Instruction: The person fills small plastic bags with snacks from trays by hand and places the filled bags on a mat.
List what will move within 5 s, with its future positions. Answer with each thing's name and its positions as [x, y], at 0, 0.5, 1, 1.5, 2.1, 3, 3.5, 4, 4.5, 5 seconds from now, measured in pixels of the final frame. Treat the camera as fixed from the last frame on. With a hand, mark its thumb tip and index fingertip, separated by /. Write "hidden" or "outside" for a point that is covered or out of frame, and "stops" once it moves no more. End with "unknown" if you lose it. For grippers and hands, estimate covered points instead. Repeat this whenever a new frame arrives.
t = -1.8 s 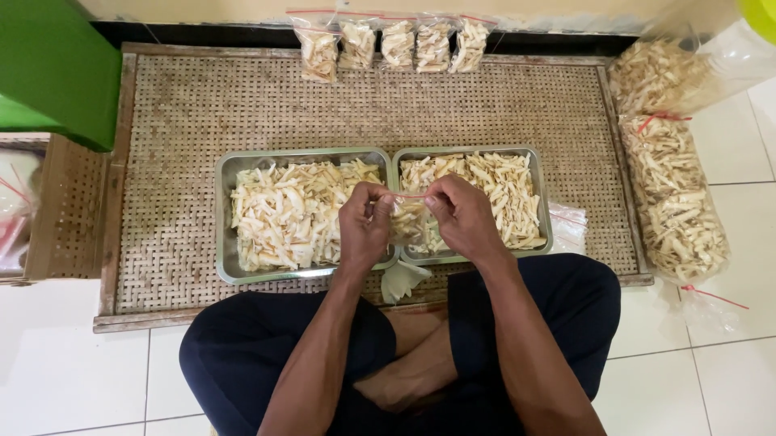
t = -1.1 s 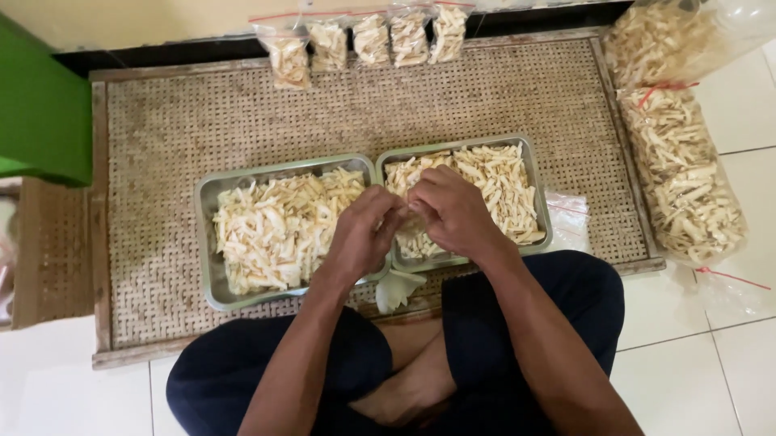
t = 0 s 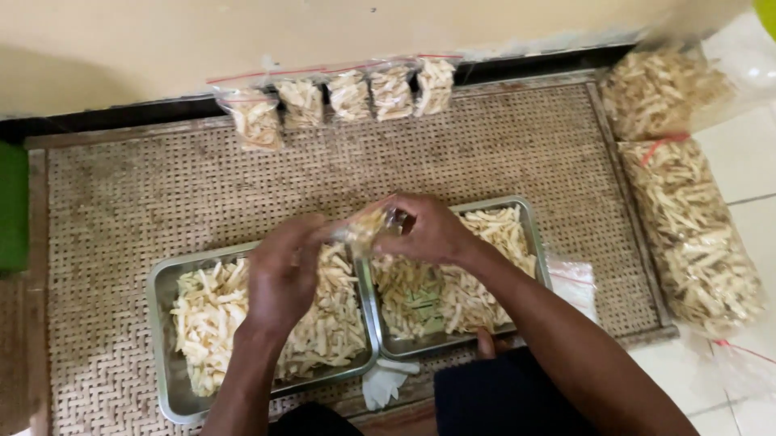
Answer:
small zip bag filled with snacks: [366, 226] [295, 110] [287, 118] [307, 124] stops
small clear zip bag: [572, 287] [572, 287] [572, 287] [572, 287] [572, 287] [572, 287] [522, 274] [441, 297] [425, 320] [382, 351]
left hand: [323, 231]/[325, 221] [303, 271]/[300, 267] [312, 269]/[318, 263] [320, 277]/[321, 266] [339, 302]/[332, 297] [336, 307]/[332, 307] [373, 313]/[372, 305] [420, 274]/[423, 233] [395, 266]/[398, 277] [373, 300]/[351, 267]
right hand: [376, 247]/[376, 210] [301, 123]/[321, 125] [292, 122]/[306, 121] [355, 142]/[357, 130] [488, 276]/[494, 277] [566, 248]/[562, 247] [511, 240]/[514, 233] [443, 261]/[442, 256] [433, 251]/[437, 265] [409, 303]/[413, 300]

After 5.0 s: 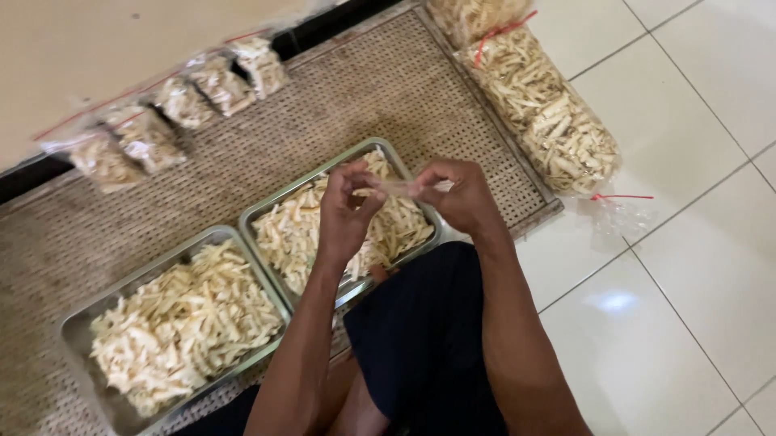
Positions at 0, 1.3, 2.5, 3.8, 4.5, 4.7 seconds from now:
small clear zip bag: [394, 190] [383, 244] [335, 208] [359, 222] stops
left hand: [385, 191]/[368, 165] [371, 246]/[368, 232] [339, 225]/[337, 223] [355, 230]/[359, 228] [356, 232]/[355, 237] [355, 232]/[354, 235]
right hand: [413, 195]/[417, 190] [403, 227]/[404, 240] [400, 236]/[418, 222] [384, 223]/[383, 223] [383, 204]/[384, 208] [400, 193]/[405, 198]

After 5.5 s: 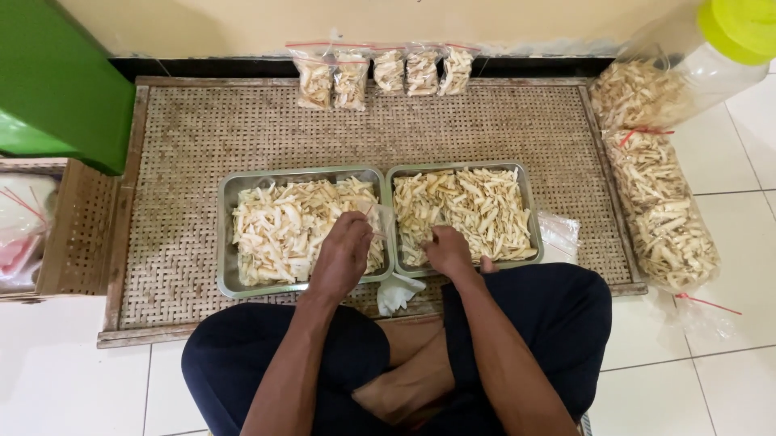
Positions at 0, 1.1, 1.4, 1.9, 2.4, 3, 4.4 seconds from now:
small clear zip bag: [378, 223] [385, 227] [386, 227] [389, 230] [392, 231] stops
left hand: [371, 234]/[372, 235] [382, 231]/[380, 234] [381, 232]/[380, 233] [387, 234]/[384, 240] [392, 238]/[388, 242] [390, 235]/[388, 241] [394, 249]/[393, 246]
right hand: [429, 243]/[434, 249] [398, 222]/[393, 220] [400, 227]/[396, 222] [404, 225]/[401, 229] [400, 225]/[398, 223] [403, 219]/[399, 221] [412, 223]/[409, 222]

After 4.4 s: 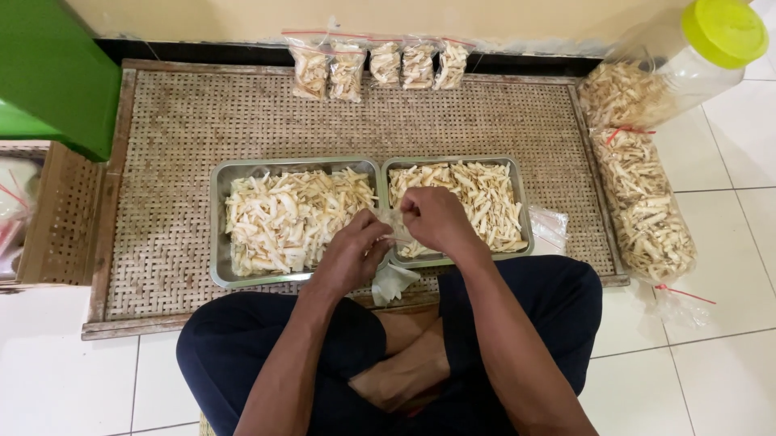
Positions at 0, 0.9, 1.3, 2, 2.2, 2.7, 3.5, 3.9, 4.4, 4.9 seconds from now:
left hand: [392, 243]/[391, 240] [382, 240]/[375, 241] [382, 243]/[377, 244] [390, 249]/[380, 246] [384, 246]/[374, 251] [385, 239]/[378, 241] [379, 233]/[376, 234] stops
right hand: [409, 218]/[405, 218] [398, 220]/[399, 223] [391, 215]/[391, 215] [389, 219]/[379, 219] [400, 219]/[388, 217] [397, 224]/[396, 217] [415, 253]/[428, 254] [423, 248]/[424, 250] [408, 204]/[411, 191] [418, 213]/[419, 210]

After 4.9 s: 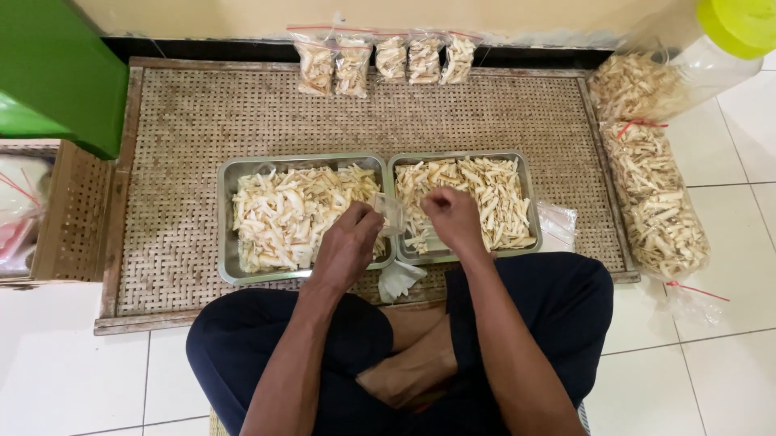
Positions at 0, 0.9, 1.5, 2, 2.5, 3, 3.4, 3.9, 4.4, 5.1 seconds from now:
right hand: [423, 207]/[423, 202] [430, 233]/[427, 230] [396, 212]/[389, 206] [430, 223]/[436, 218] [410, 242]/[429, 232] [422, 238]/[427, 235] [430, 219]/[436, 216] [394, 217]/[391, 210] [417, 235]/[429, 230] [428, 233]/[431, 235]

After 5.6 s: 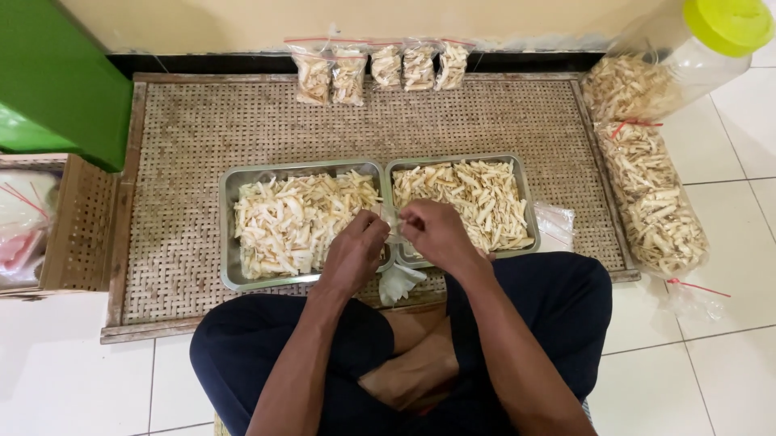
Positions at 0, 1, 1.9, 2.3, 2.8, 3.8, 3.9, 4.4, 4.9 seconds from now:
small clear zip bag: [392, 224] [390, 223] [395, 227] [422, 225] [441, 215] [392, 196] stops
left hand: [386, 234]/[385, 236] [386, 233]/[385, 236] [389, 230]/[389, 236] [411, 223]/[412, 225] [432, 213]/[431, 217] [379, 205]/[378, 205] [382, 205]/[380, 206] [382, 207]/[381, 208] [384, 205]/[386, 208]
right hand: [403, 229]/[401, 222] [428, 235]/[431, 235] [399, 218]/[399, 217] [421, 198]/[416, 201] [447, 190]/[445, 194] [415, 233]/[408, 223] [416, 232]/[409, 225] [428, 216]/[428, 216] [442, 191]/[444, 190]

